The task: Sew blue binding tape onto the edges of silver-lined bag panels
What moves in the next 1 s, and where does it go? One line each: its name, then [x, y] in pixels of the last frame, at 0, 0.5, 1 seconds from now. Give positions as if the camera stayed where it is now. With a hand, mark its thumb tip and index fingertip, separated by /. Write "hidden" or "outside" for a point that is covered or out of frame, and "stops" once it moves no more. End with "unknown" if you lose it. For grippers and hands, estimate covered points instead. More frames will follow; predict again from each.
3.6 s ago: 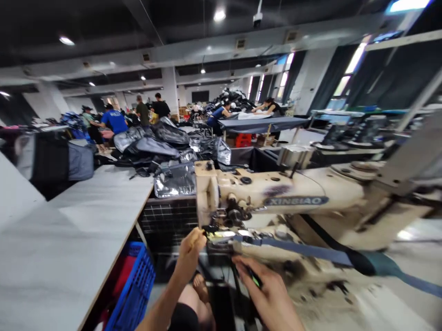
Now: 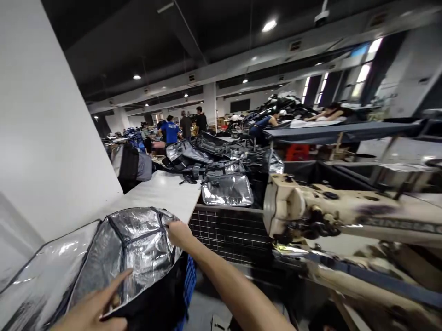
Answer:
black bag with silver lining: [114, 267] [140, 251] [161, 250]
right hand: [167, 231]/[168, 230] [176, 293]/[175, 292] [198, 238]/[198, 249]

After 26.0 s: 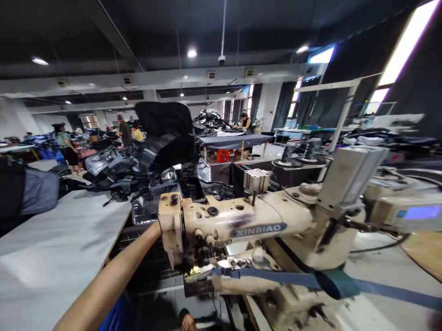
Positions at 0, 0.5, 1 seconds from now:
green and black thread snips: hidden outside [265, 319]

